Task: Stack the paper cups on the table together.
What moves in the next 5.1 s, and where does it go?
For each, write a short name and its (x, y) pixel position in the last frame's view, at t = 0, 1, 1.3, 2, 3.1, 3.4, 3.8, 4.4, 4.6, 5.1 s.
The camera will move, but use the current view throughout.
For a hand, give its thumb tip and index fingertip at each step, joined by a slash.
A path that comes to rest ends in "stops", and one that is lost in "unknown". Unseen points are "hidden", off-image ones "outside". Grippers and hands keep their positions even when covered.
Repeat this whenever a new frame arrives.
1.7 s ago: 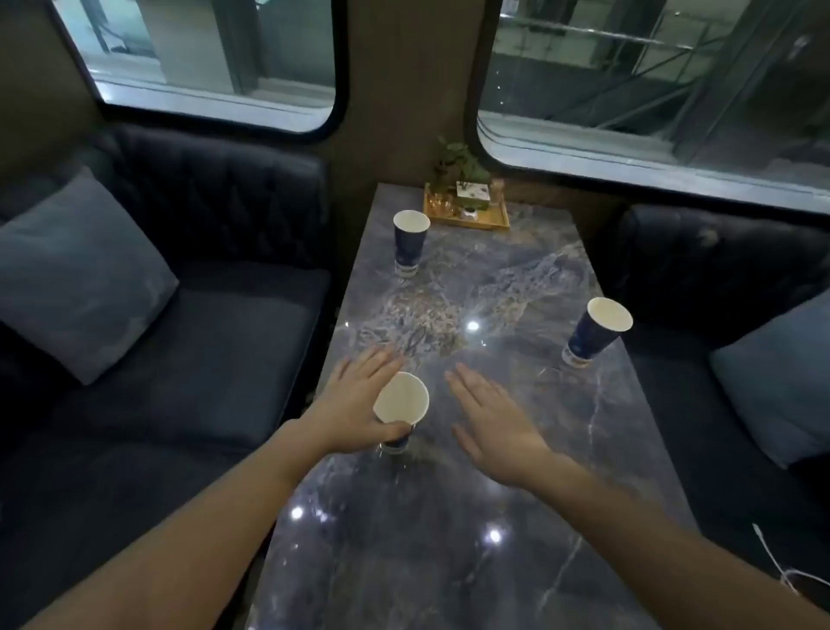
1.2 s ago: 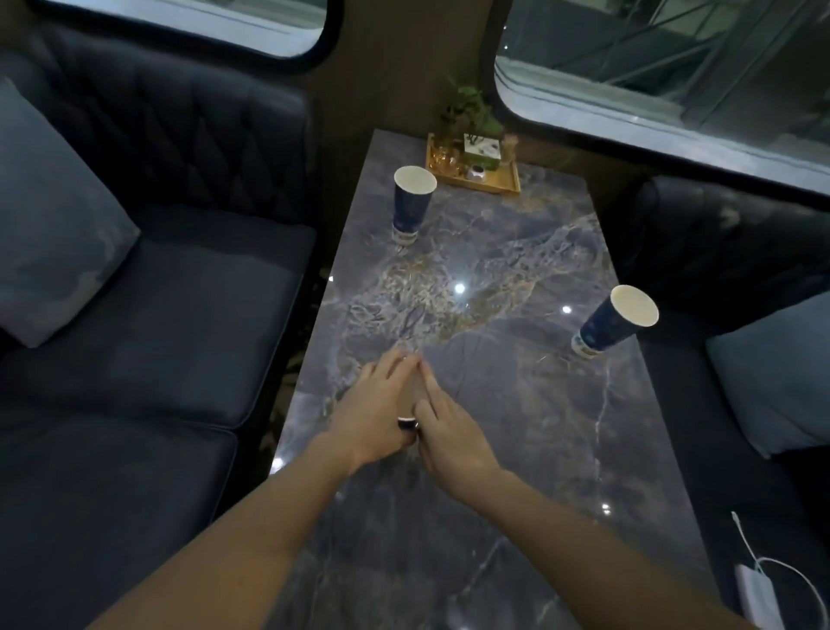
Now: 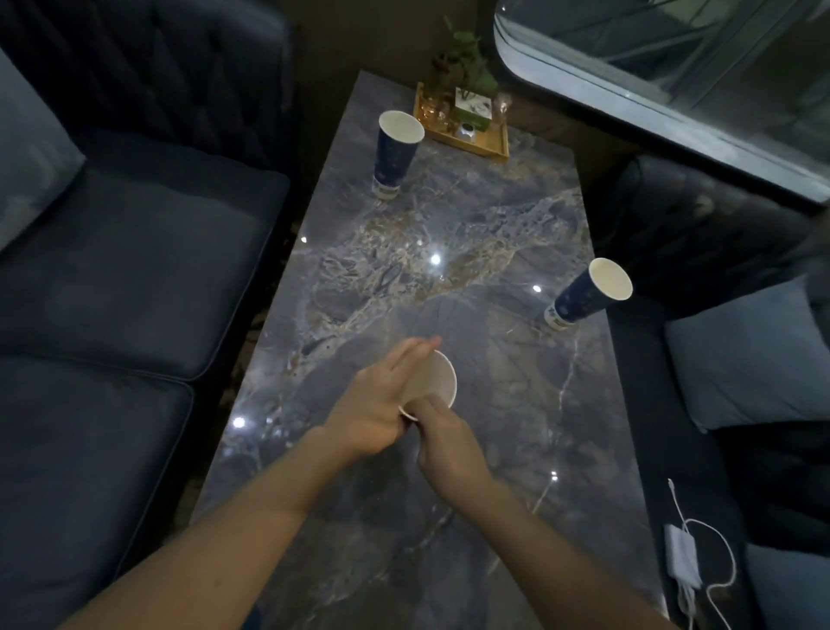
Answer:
blue paper cup: (429, 386) (463, 357) (467, 349) (458, 351) (386, 487) (387, 481) (379, 492) (369, 506) (370, 502) (368, 469)
blue paper cup: (587, 292) (587, 292) (587, 292) (582, 304) (502, 450) (506, 456) (465, 457) (411, 469) (413, 466) (403, 423)
left hand: (412, 414)/(434, 338) (455, 393)/(442, 353) (463, 385)/(447, 353) (454, 390)/(440, 353) (392, 537)/(369, 487) (393, 526)/(373, 486) (392, 533)/(377, 482) (391, 540)/(376, 497) (392, 539)/(373, 491) (394, 506)/(371, 462)
right hand: (424, 431)/(404, 413) (475, 375)/(479, 370) (512, 363)/(530, 344) (580, 320)/(583, 320) (523, 481)/(524, 463) (533, 494)/(535, 470) (487, 485)/(489, 478) (380, 494)/(391, 483) (384, 488)/(395, 486) (375, 433)/(396, 454)

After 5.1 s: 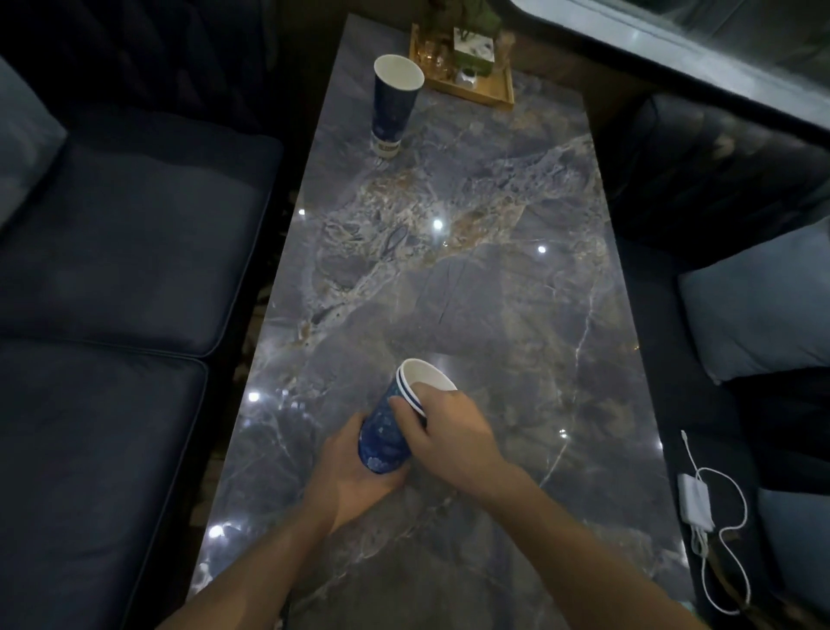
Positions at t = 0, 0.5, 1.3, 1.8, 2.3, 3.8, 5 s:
blue paper cup: (388, 433) (367, 327) (366, 300) (370, 302) (369, 300) (380, 436) (380, 479)
blue paper cup: (420, 386) (392, 277) (369, 259) (373, 263) (373, 261) (419, 401) (417, 438)
blue paper cup: (394, 104) (394, 104) (394, 104) (391, 103) (393, 120) (430, 379) (425, 419)
left hand: (415, 468)/(389, 426) (395, 360)/(370, 323) (384, 326)/(352, 295) (381, 327)/(353, 302) (381, 327)/(351, 301) (387, 487)/(375, 430) (387, 531)/(377, 473)
right hand: (394, 397)/(416, 417) (365, 285)/(394, 309) (377, 181)/(377, 188) (387, 118)/(388, 89) (391, 124)/(388, 118) (437, 375)/(432, 374) (411, 451)/(420, 471)

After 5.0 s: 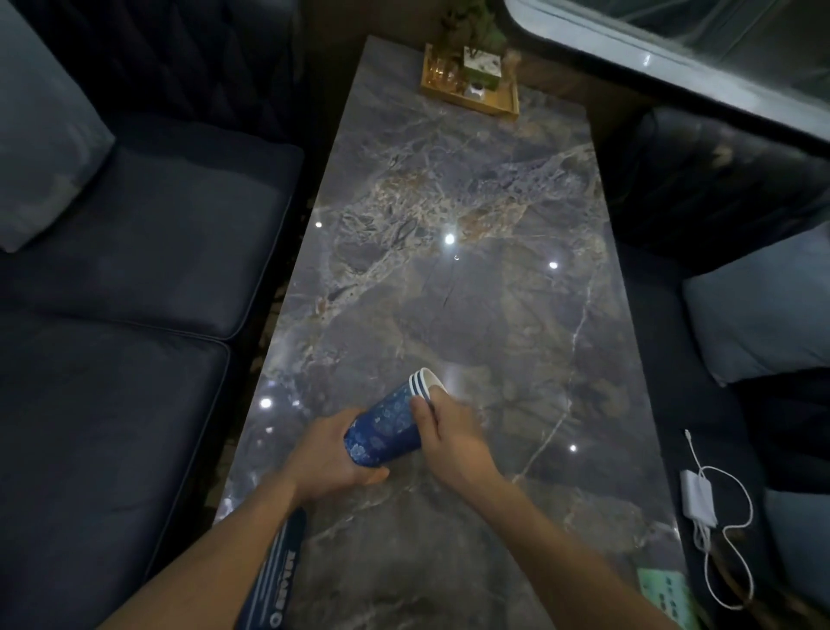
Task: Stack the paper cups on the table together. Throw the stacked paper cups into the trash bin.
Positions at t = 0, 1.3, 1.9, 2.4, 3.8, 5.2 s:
blue paper cup: (385, 427) outside outside outside outside hidden
blue paper cup: (419, 388) outside outside outside outside hidden
blue paper cup: (428, 383) outside outside outside outside hidden
left hand: (390, 476)/(383, 428) outside outside outside outside outside
right hand: (413, 400)/(421, 418) outside outside outside outside outside

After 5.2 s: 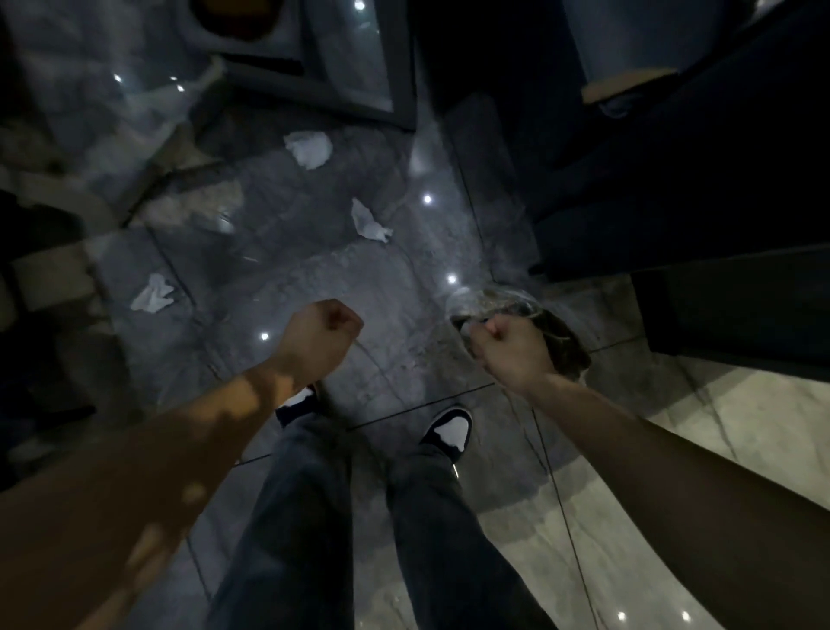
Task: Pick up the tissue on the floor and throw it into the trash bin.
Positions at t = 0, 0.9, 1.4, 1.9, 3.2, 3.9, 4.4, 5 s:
crumpled white tissue: (153, 295) (153, 295) (153, 295) (153, 295) (208, 151) (169, 174) (186, 177) (191, 192)
crumpled white tissue: (370, 223) (370, 223) (370, 223) (370, 223) (251, 144) (217, 147) (196, 181) (195, 196)
left hand: (356, 321)/(361, 327) (101, 319)/(109, 317) (145, 353)/(153, 351) (165, 320)/(160, 310) (202, 141)/(211, 141) (185, 177)/(191, 176) (183, 163)/(208, 163) (186, 172)/(192, 184)
right hand: (470, 323)/(486, 352) (260, 282)/(248, 289) (306, 294)/(304, 304) (337, 264)/(338, 253) (249, 156)/(248, 152) (213, 155)/(215, 152) (187, 196)/(182, 179) (239, 206)/(225, 157)

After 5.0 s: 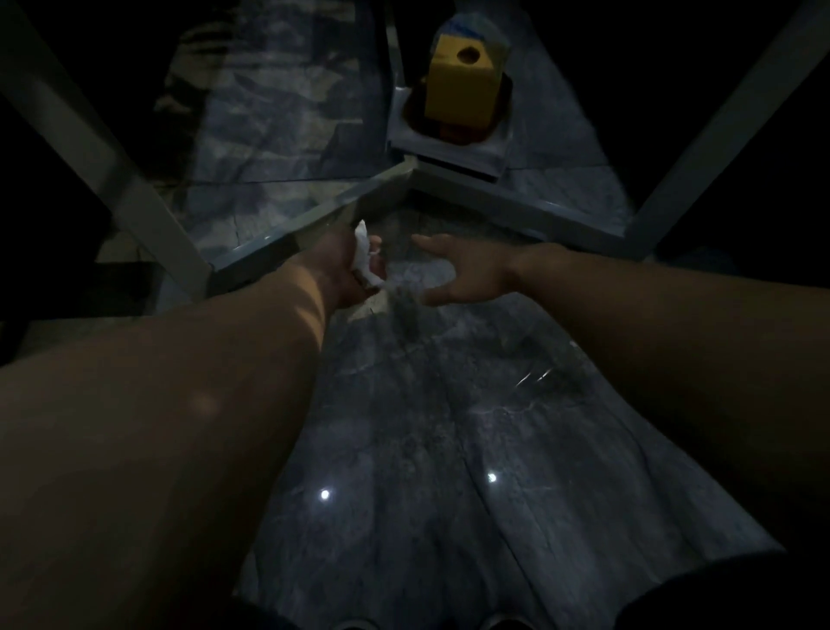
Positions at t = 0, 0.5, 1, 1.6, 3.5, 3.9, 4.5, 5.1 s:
crumpled white tissue: (364, 256) (363, 266) (365, 282) (361, 276) (456, 176) (665, 153) outside outside
crumpled white tissue: (367, 264) (366, 274) (368, 289) (364, 284) (458, 191) (652, 172) outside outside
crumpled white tissue: (489, 262) (489, 262) (489, 262) (457, 264) (608, 229) (810, 237) outside outside
left hand: (366, 229)/(379, 240) (359, 238)/(372, 248) (357, 259)/(367, 265) (359, 247)/(362, 257) (546, 114)/(471, 170) (674, 146)/(706, 117) outside outside
right hand: (419, 297)/(416, 231) (459, 300)/(461, 249) (465, 315)/(459, 276) (464, 286)/(464, 260) (609, 225)/(598, 223) (783, 252)/(773, 253) outside outside

